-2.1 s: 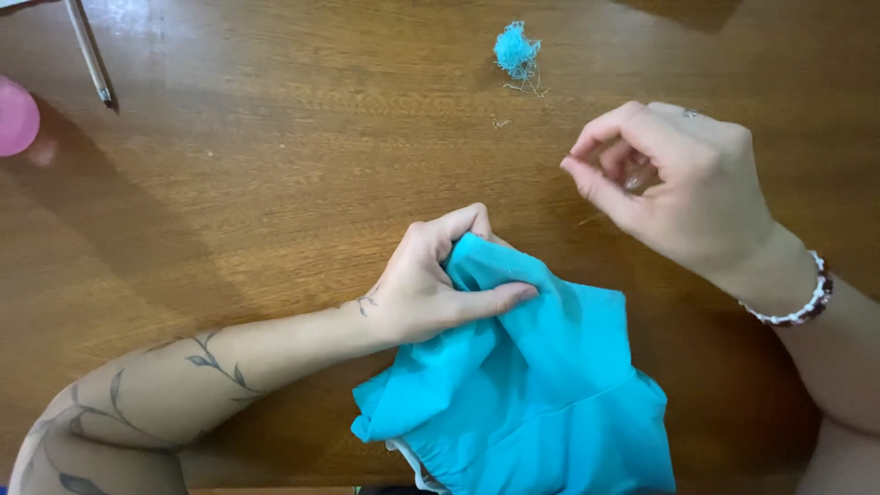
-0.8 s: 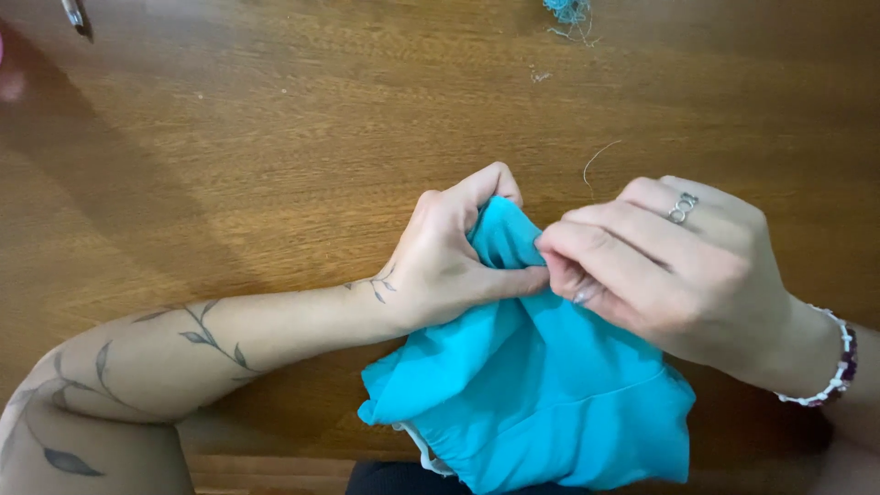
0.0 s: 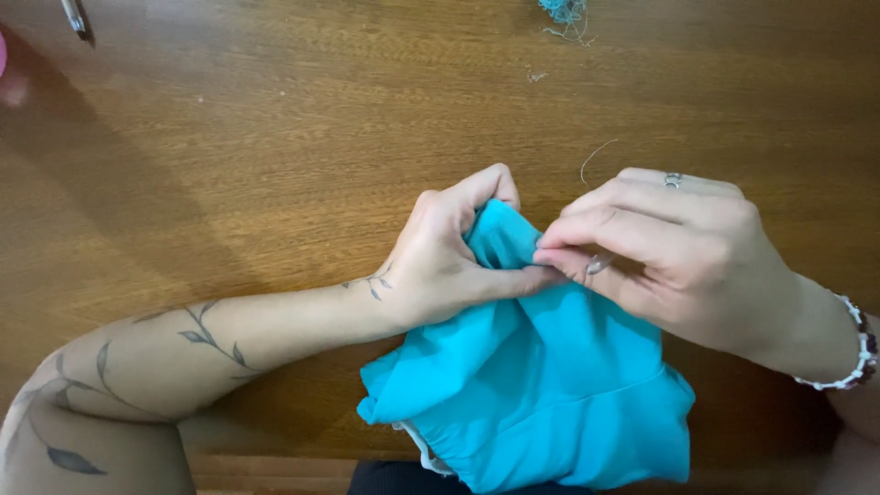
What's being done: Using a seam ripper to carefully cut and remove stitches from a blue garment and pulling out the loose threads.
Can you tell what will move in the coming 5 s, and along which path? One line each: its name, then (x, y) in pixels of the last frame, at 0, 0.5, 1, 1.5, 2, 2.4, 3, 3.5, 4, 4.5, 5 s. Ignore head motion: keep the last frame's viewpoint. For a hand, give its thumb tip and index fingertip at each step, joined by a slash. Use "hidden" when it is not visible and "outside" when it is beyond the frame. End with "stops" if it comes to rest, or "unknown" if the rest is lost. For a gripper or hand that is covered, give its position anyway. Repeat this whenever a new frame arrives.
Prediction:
turquoise garment: (529, 360) (534, 371) (536, 390) (532, 392) (528, 380) (537, 377) (537, 385) (535, 389) (529, 385) stops
red and clear seam ripper: (598, 264) (613, 301) (639, 336) (694, 325) (840, 318) (822, 245) (676, 150) hidden hidden hidden hidden
thin loose thread strand: (584, 164) (584, 164) (584, 164) (584, 164) (584, 164) (584, 164) (584, 164) (572, 163) outside hidden hidden
left hand: (560, 275)/(494, 237) (564, 294)/(503, 249) (574, 350)/(574, 303) (569, 322)/(576, 293) (569, 295)/(583, 264) (565, 281)/(564, 254) (568, 287)/(566, 268) (573, 291)/(570, 275) (568, 297)/(566, 277) stops
right hand: (541, 262)/(546, 251) (565, 260)/(574, 239) (596, 298)/(582, 274) (610, 287)/(591, 293) (721, 227)/(730, 267) (690, 211)/(693, 211) (609, 158)/(580, 141) (599, 143)/(594, 154) outside (578, 48)/outside (562, 4)/outside

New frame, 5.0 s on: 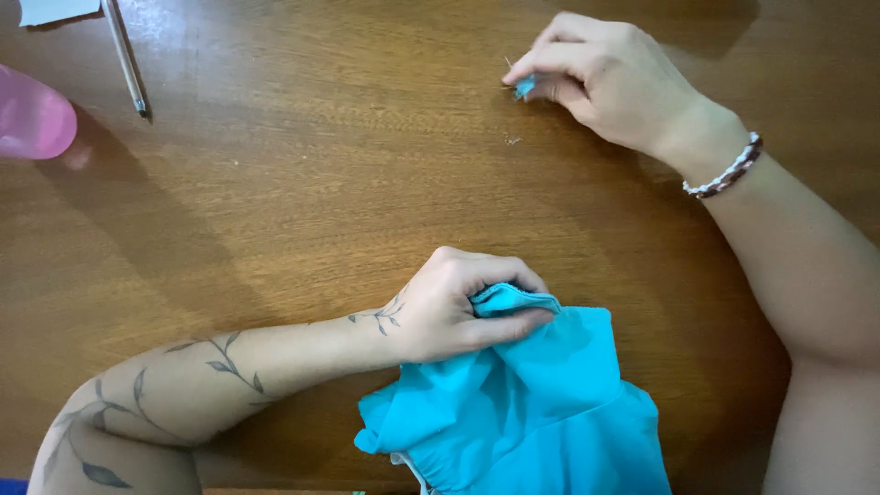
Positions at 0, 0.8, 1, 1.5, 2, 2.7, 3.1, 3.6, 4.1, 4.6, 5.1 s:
turquoise garment: (516, 397) (512, 400) (511, 402) (517, 401) (525, 399) (538, 397) (540, 399) (538, 397) (544, 391) stops
red and clear seam ripper: hidden hidden hidden hidden (649, 320) (679, 332) (677, 332) (679, 330) (707, 325) (705, 315) (684, 292)
clump of turquoise thread: (524, 85) (468, 88) stops
left hand: (544, 323)/(546, 308) (546, 326)/(546, 308) (545, 328)/(548, 310) (542, 302)/(544, 287) (531, 283)/(538, 280) (526, 269)/(527, 284) (527, 272)/(531, 284) (525, 269)/(526, 281) (521, 255)/(486, 281) (457, 206)/(485, 275) (534, 291)/(535, 275)
right hand: (531, 85)/(511, 79) (477, 114)/(470, 90) (484, 102)/(482, 62) (514, 202)/(525, 204) (573, 336)/(617, 339) (609, 342)/(613, 336) (608, 339)/(613, 332) (609, 336)/(616, 331) (633, 333)/(644, 338) (647, 333)/(660, 340) (610, 301)/(588, 253)

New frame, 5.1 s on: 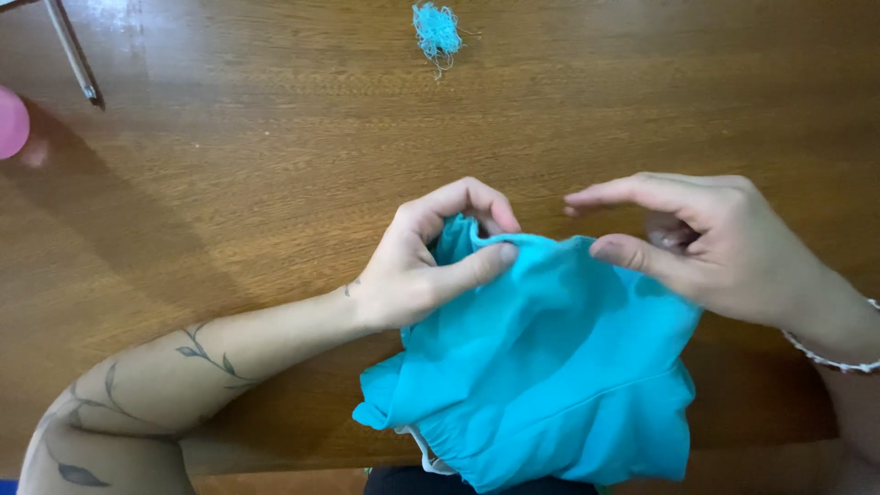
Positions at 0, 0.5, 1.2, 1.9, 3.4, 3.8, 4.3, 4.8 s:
turquoise garment: (533, 357) (538, 355) (535, 379) (516, 366) (488, 368) (501, 366) (490, 373) (494, 367)
red and clear seam ripper: (674, 241) (651, 259) (596, 332) (624, 405) (569, 439) (611, 370) (589, 377) (632, 341)
left hand: (511, 251)/(513, 234) (518, 260)/(479, 230) (528, 307)/(466, 278) (415, 278)/(483, 258) (504, 252)/(507, 258) (511, 279)/(477, 293) (495, 289)/(474, 302) (508, 286)/(473, 295)
right hand: (596, 257)/(571, 209) (580, 289)/(573, 287) (525, 304)/(557, 300) (533, 350)/(568, 329) (494, 420)/(526, 377) (545, 309)/(541, 282) (540, 304)/(539, 285) (547, 300)/(542, 285)

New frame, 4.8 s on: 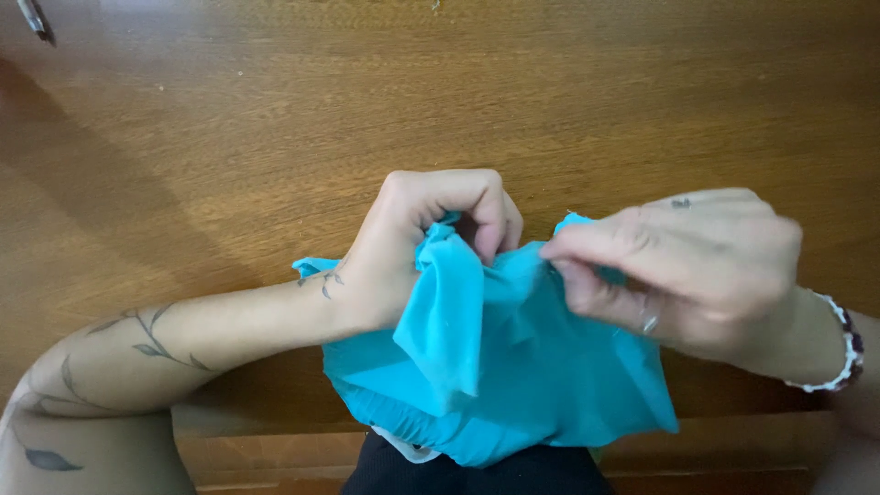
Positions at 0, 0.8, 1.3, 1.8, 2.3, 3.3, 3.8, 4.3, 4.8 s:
turquoise garment: (492, 344) (488, 342) (488, 341) (481, 314) (491, 345) (489, 367) (471, 337) (447, 301) (452, 312)
red and clear seam ripper: (650, 319) (606, 334) (644, 294) (714, 183) (664, 235) (633, 309) (621, 338) hidden hidden
left hand: (510, 254)/(471, 265) (501, 246)/(476, 259) (503, 234)/(476, 246) (455, 161)/(474, 168) (574, 303)/(559, 247) (576, 258)/(579, 239) (568, 314)/(538, 311) (555, 334)/(547, 315) (561, 334)/(541, 310)
right hand: (555, 271)/(550, 253) (544, 261)/(543, 246) (579, 222)/(584, 223) (613, 183)/(610, 195) (585, 207)/(580, 201) (620, 228)/(611, 234) (571, 304)/(597, 302) (557, 319)/(617, 338) (562, 315)/(615, 333)

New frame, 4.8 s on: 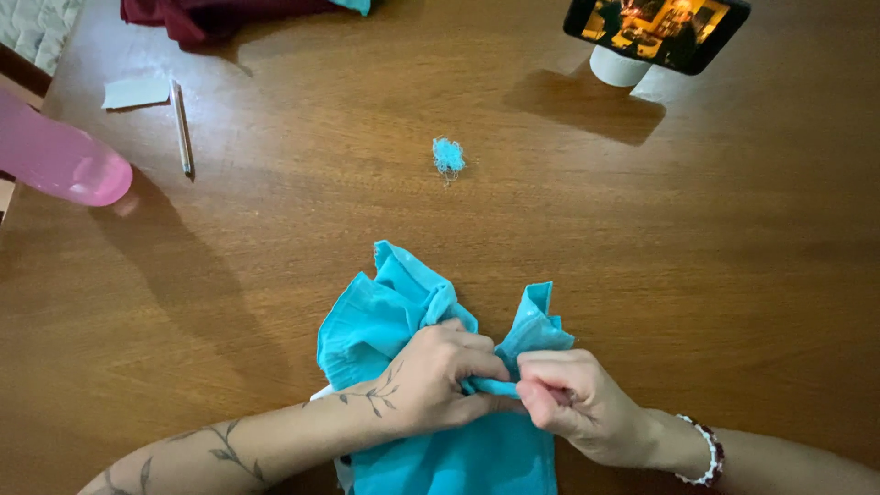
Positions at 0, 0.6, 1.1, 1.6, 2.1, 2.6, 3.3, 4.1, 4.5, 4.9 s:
turquoise garment: (440, 385) (443, 401) (440, 380) (437, 378) (438, 380) (436, 379) (438, 389) (438, 393) (435, 404) (431, 401)
red and clear seam ripper: hidden (578, 322) (640, 306) (582, 339) (576, 337) (551, 324) (577, 317) (573, 341) (535, 350) (540, 343)
left hand: (521, 408)/(507, 390) (505, 368)/(525, 349) (493, 361)/(516, 344) (493, 359)/(516, 342) (492, 362)/(517, 344) (492, 360)/(515, 343) (499, 360)/(512, 345) (503, 382)/(510, 349) (504, 389)/(515, 381) (507, 391)/(523, 380)
right hand: (519, 388)/(559, 408) (534, 321)/(531, 332) (649, 296)/(651, 314) (602, 341)/(597, 323) (594, 336)/(588, 323) (564, 311)/(558, 311) (609, 285)/(592, 296) (542, 348)/(540, 349) (513, 356)/(504, 372) (519, 348)/(507, 380)

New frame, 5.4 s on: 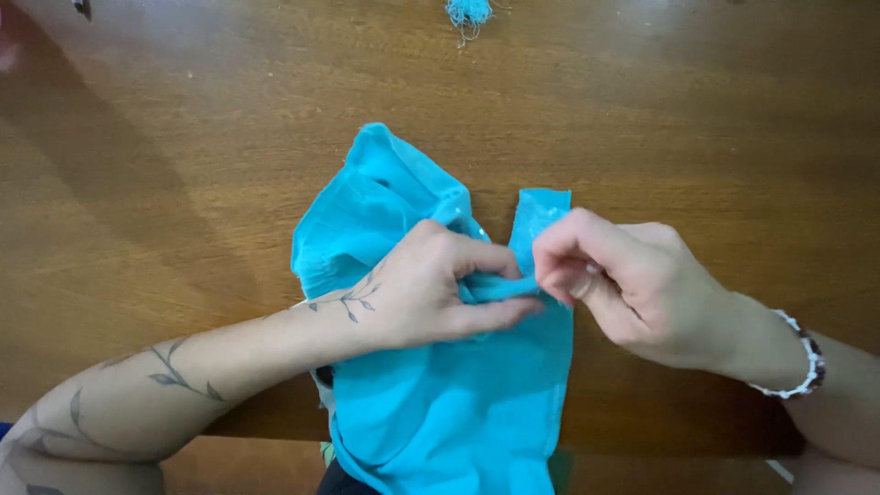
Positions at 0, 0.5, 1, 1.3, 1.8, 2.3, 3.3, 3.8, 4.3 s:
turquoise garment: (437, 341) (440, 336) (438, 324) (441, 330) (436, 337) (430, 336) (440, 337) (449, 327) (457, 320)
red and clear seam ripper: (591, 269) (556, 290) hidden hidden hidden (566, 5) (632, 190) (666, 283) hidden
clump of turquoise thread: (469, 11) (469, 11) (469, 11) (469, 11) outside (471, 5) stops
left hand: (534, 310)/(516, 305) (514, 276)/(520, 268) (495, 238)/(498, 238) (505, 235)/(501, 237) (519, 289)/(519, 283) (518, 289)/(519, 280) (486, 241)/(472, 272) (508, 260)/(495, 277) (487, 235)/(457, 261)
right hand: (575, 262)/(552, 280) (531, 270)/(574, 285) (554, 347)/(590, 341) (571, 233)/(573, 265) outside/(478, 14) (519, 24)/outside (591, 297)/(586, 287) (588, 296)/(585, 282) (598, 288)/(597, 285)

